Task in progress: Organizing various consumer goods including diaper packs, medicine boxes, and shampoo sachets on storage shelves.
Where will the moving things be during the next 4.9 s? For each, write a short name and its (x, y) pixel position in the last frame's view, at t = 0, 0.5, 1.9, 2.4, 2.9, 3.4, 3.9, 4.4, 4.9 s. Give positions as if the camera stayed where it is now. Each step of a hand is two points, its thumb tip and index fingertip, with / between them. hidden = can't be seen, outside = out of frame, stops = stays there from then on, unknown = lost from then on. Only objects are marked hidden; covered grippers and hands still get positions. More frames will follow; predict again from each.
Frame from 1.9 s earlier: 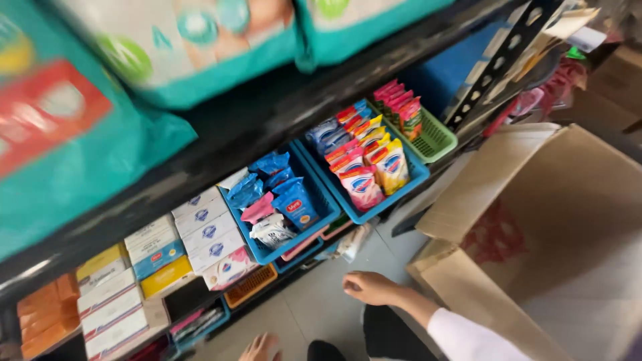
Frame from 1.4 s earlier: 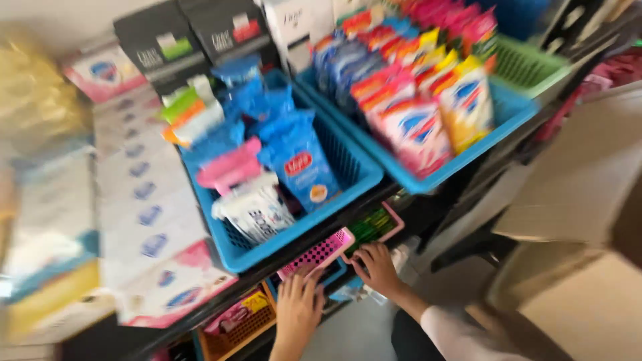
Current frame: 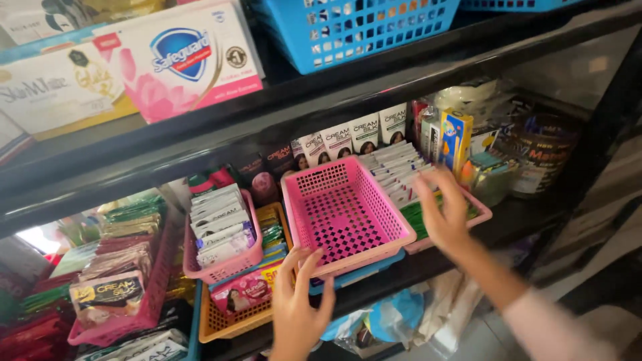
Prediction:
empty pink plastic basket: (344, 218) (344, 218) (344, 218) (344, 218) (354, 224) (354, 286) (340, 334) (222, 243) (197, 239)
left hand: (327, 280)/(315, 255) (318, 287)/(303, 289) (304, 295)/(302, 290) (304, 293)/(301, 290) (323, 315)/(309, 306) outside/(285, 352) outside outside outside
right hand: (413, 187)/(412, 183) (323, 136)/(306, 121) (327, 133)/(333, 122) (305, 141)/(312, 133) (393, 287)/(376, 271) (449, 360)/(422, 343) outside (320, 283)/(298, 275) (277, 281)/(264, 256)

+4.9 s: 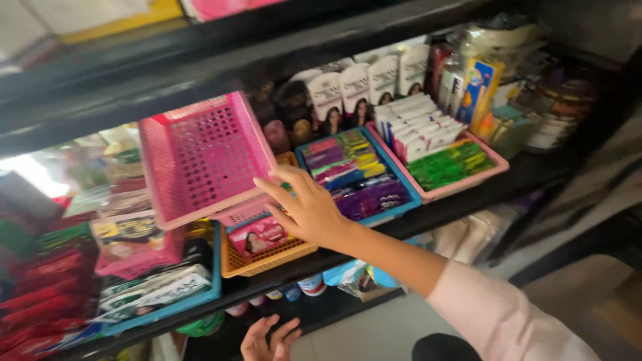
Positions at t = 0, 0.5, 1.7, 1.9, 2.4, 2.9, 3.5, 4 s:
empty pink plastic basket: (206, 160) (231, 161) stops
blue basket of assorted sachets: (356, 178) (356, 178) (369, 177) (375, 182) (378, 193) (387, 225) (385, 234) (382, 232)
left hand: (280, 340)/(261, 324) (314, 321)/(293, 305) (380, 225)/(376, 211) (388, 228)/(381, 217) (389, 241)/(386, 228) (416, 284)/(405, 275) (419, 310)/(426, 312) (425, 305)/(421, 305)
right hand: (269, 205)/(259, 181) (457, 186)/(460, 179) (446, 189)/(461, 172) (448, 186)/(463, 169) (428, 244)/(442, 201) (426, 280)/(467, 240) (450, 300)/(444, 291) (443, 303)/(437, 297)

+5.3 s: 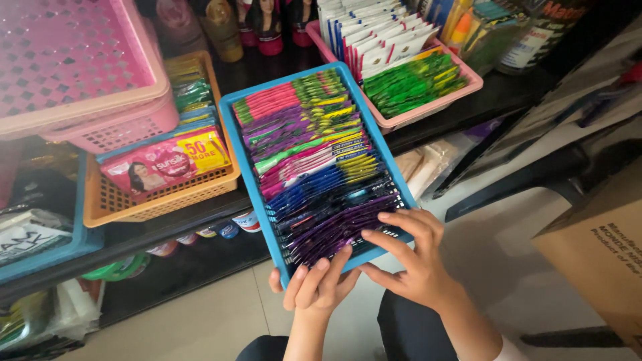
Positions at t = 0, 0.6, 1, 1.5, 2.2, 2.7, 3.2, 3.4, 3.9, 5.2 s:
left hand: (362, 260)/(348, 252) (359, 253)/(351, 254) (351, 255)/(355, 267) (356, 255)/(355, 265) (359, 256)/(356, 256) (361, 256)/(355, 253) (357, 253)/(357, 261) (362, 255)/(357, 257) stops
right hand: (362, 263)/(366, 234) (365, 270)/(365, 246) (360, 274)/(368, 239) (362, 276)/(367, 244) (360, 272)/(364, 241) (362, 272)/(366, 241) (363, 271)/(361, 240) (364, 271)/(360, 242) (362, 271)/(365, 239) (363, 262)/(371, 242)

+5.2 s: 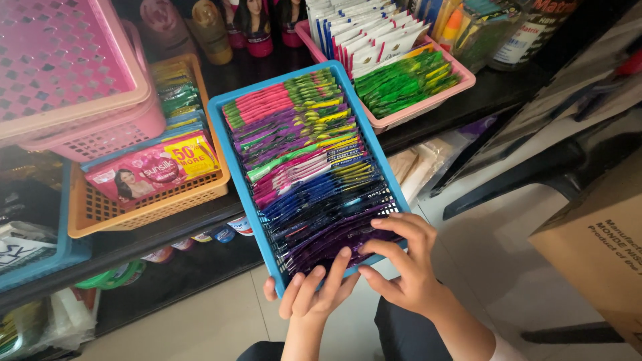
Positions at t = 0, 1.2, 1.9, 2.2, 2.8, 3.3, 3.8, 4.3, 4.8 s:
blue basket of assorted sachets: (307, 172) (307, 173) (306, 170) (307, 170) (309, 171) (315, 170) (317, 180) stops
bunch of purple shampoo sachets: (336, 241) (336, 241) (336, 241) (336, 241) (335, 250) (326, 249) (342, 228) (405, 26) (421, 38)
left hand: (361, 264)/(348, 259) (362, 264)/(349, 256) (364, 262)/(348, 257) (365, 259)/(346, 252) (360, 261)/(344, 269) (358, 259)/(344, 277) (351, 255)/(332, 282) (349, 256)/(338, 259) (346, 255)/(336, 259)
right hand: (358, 268)/(365, 248) (358, 265)/(365, 241) (357, 263)/(365, 228) (358, 262)/(367, 232) (363, 261)/(363, 225) (352, 249)/(341, 227) (378, 221)/(369, 200) (409, 21)/(407, 21) (429, 32)/(424, 19)

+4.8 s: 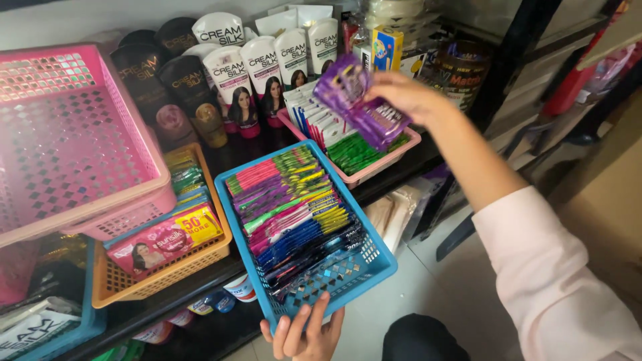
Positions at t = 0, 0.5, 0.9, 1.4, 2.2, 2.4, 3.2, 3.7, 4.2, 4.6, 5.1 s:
blue basket of assorted sachets: (301, 231) (295, 237) (295, 230) (295, 226) (297, 224) (298, 224) (282, 205) (295, 199) stops
bunch of purple shampoo sachets: (360, 103) (364, 142) (353, 147) (355, 147) (357, 145) (360, 145) (364, 130) (309, 155) (281, 202) (358, 54) (345, 93)
left hand: (338, 296)/(328, 301) (333, 302)/(326, 309) (334, 298)/(327, 305) (334, 295)/(327, 299) (336, 294)/(328, 296) (336, 295)/(327, 295) (314, 272)/(292, 263) (358, 259)/(289, 215) (284, 220)/(274, 191) (328, 228)/(280, 190) (306, 242)/(278, 220)
right hand: (365, 98)/(360, 89) (356, 135)/(348, 129) (352, 138)/(353, 124) (342, 140)/(339, 119) (343, 141)/(347, 117) (344, 140)/(351, 114) (332, 143)/(353, 114) (302, 151)/(326, 139) (313, 214)/(308, 188) (360, 54)/(358, 54) (343, 85)/(357, 73)

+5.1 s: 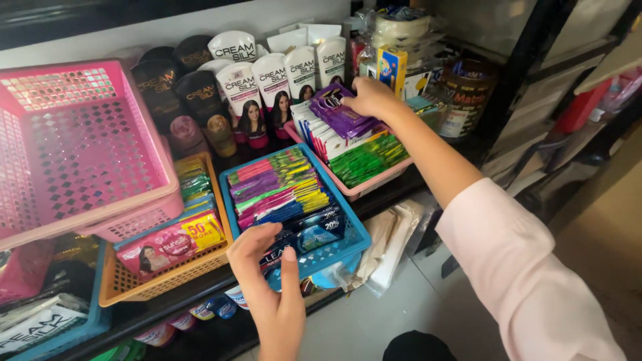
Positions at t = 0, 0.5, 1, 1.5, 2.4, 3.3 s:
bunch of purple shampoo sachets: (343, 110) (328, 105) (335, 99) (342, 97) (347, 98) (347, 98)
left hand: (290, 250)/(264, 228) (284, 246)/(271, 230) (278, 245)/(269, 230) (277, 244)/(270, 230) (280, 253)/(276, 232) (285, 255)/(267, 226)
right hand: (341, 103)/(355, 91) (321, 128)/(324, 101) (342, 119)/(341, 95) (339, 111)/(355, 101) (328, 240)/(318, 230) (332, 243)/(309, 216)

